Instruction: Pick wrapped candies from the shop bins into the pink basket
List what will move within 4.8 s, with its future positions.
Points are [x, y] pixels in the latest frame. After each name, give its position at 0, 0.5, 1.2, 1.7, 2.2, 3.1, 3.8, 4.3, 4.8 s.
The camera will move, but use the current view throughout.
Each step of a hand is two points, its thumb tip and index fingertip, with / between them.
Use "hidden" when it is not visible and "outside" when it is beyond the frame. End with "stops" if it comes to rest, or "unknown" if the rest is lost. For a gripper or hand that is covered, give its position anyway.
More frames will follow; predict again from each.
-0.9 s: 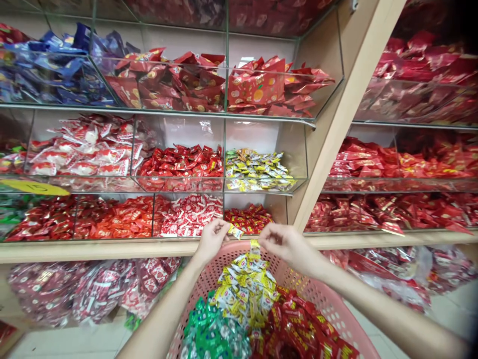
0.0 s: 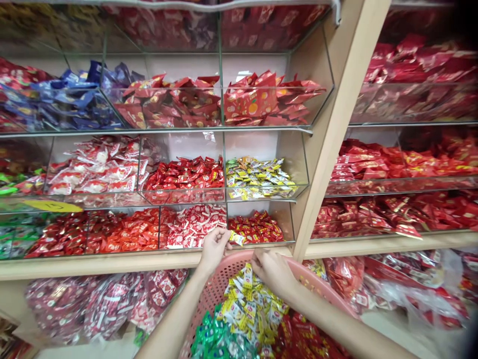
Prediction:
yellow and white wrapped candy: hidden hidden hidden [274, 201] [260, 266] hidden hidden hidden hidden
right hand: [256, 259]/[257, 265] [277, 172]/[278, 178] [280, 176]/[278, 174] [283, 189]/[281, 196] [261, 255]/[263, 266] [271, 172]/[276, 172] [264, 192]/[273, 182] [264, 194]/[277, 186] [284, 171]/[286, 164]

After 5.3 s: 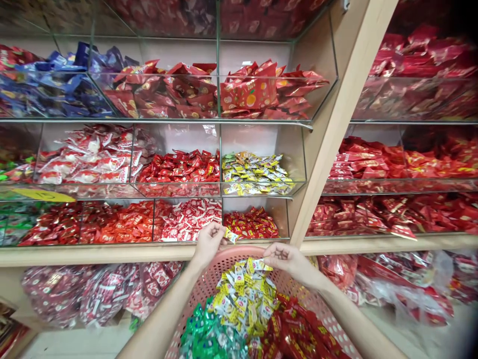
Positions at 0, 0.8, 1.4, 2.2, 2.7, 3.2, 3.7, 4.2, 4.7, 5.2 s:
yellow and white wrapped candy: [261, 264] [272, 259] [244, 285] hidden hidden hidden hidden hidden hidden hidden
yellow and white wrapped candy: hidden hidden hidden hidden hidden hidden hidden hidden [270, 160] [265, 241]
right hand: [265, 260]/[265, 258] [280, 257]/[277, 259] [247, 289]/[248, 295] [274, 292]/[273, 298] [274, 192]/[285, 199] [267, 182]/[284, 179] [282, 185]/[282, 184] [290, 175]/[283, 168] [280, 161]/[272, 157] [264, 254]/[268, 249]

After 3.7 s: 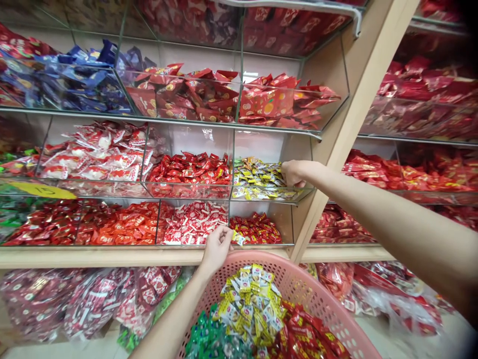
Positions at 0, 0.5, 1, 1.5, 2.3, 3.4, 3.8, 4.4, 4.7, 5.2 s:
yellow and white wrapped candy: hidden hidden [282, 165] [278, 245] [297, 267] [280, 271] [270, 269] hidden hidden hidden
right hand: [289, 191]/[290, 189] [298, 182]/[291, 175] [293, 167]/[284, 163] [277, 258]/[281, 253] [287, 282]/[289, 288] [283, 277]/[282, 273] [282, 273]/[279, 273] [290, 216]/[290, 221] [284, 182]/[293, 178] [276, 197]/[293, 188]

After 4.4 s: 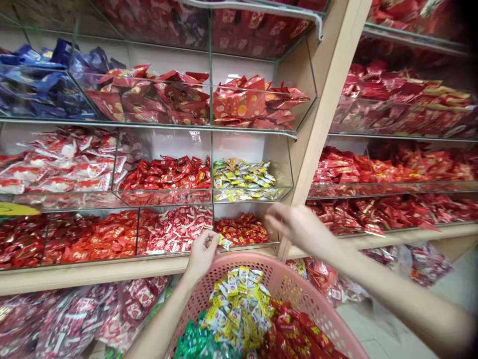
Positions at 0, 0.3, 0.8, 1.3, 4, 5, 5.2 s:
right hand: [271, 217]/[271, 222] [265, 183]/[273, 179] [258, 198]/[274, 189] [263, 200]/[274, 188] [265, 185]/[264, 180] [249, 162]/[251, 161] [254, 161]/[254, 160]

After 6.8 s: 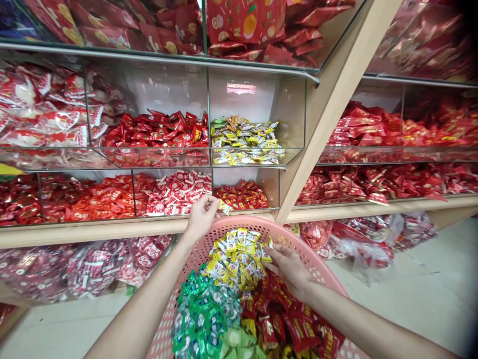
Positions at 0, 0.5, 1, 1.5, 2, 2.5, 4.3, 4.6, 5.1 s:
yellow and white wrapped candy: hidden hidden hidden hidden hidden hidden [254, 145] [266, 115] [276, 252]
right hand: [263, 249]/[272, 250] [264, 260]/[267, 249] [262, 264]/[254, 248] [263, 264]/[254, 245] [261, 263]/[258, 242] [263, 268]/[256, 247] [244, 150]/[261, 147] [257, 115]/[277, 125] [279, 254]/[284, 257]

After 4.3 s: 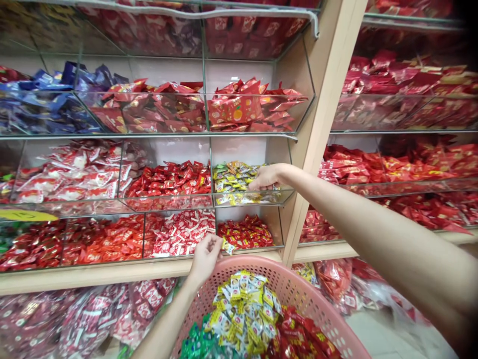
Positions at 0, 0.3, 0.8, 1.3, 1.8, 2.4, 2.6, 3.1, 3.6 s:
yellow and white wrapped candy: [252, 189] [257, 170] [286, 300] [279, 293] stops
orange and white wrapped candy: hidden hidden hidden hidden hidden [236, 182] [238, 174] [257, 167] [244, 186]
right hand: [244, 193]/[259, 190] [250, 170]/[268, 176] [289, 303]/[295, 308] [256, 231]/[269, 240] [249, 195]/[239, 195] [239, 192]/[236, 191] [238, 179]/[237, 177] [259, 159]/[262, 159] [242, 206]/[243, 198]

